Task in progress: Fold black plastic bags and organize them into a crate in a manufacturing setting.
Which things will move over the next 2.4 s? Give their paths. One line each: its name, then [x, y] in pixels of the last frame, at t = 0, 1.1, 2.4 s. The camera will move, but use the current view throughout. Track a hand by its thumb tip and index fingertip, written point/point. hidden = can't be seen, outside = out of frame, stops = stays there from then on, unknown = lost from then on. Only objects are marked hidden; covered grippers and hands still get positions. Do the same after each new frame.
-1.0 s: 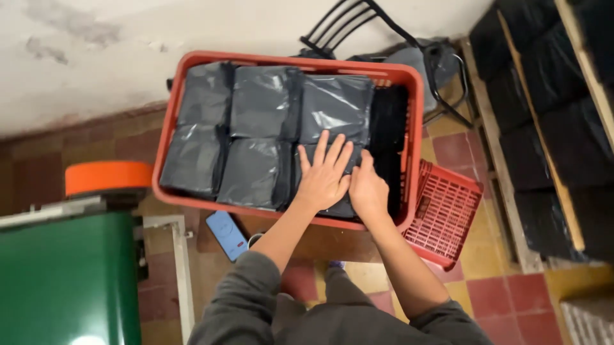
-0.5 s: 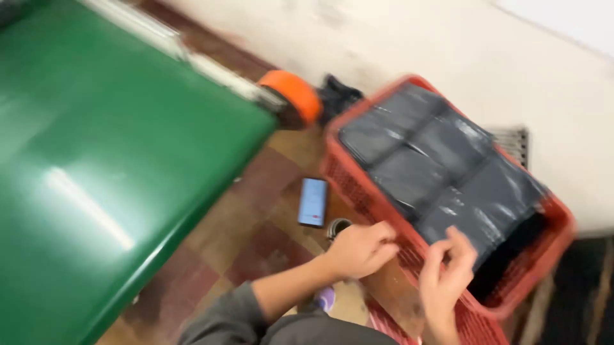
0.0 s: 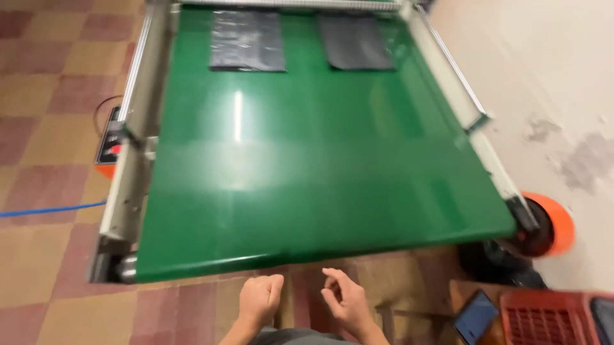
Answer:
glossy black plastic bag stack: [248, 40] [240, 172] [265, 166]
left hand: [283, 276]/[277, 290] [227, 263]/[232, 240] [244, 130]/[229, 121]
right hand: [327, 287]/[329, 269] [300, 255]/[286, 229] [291, 137]/[292, 129]

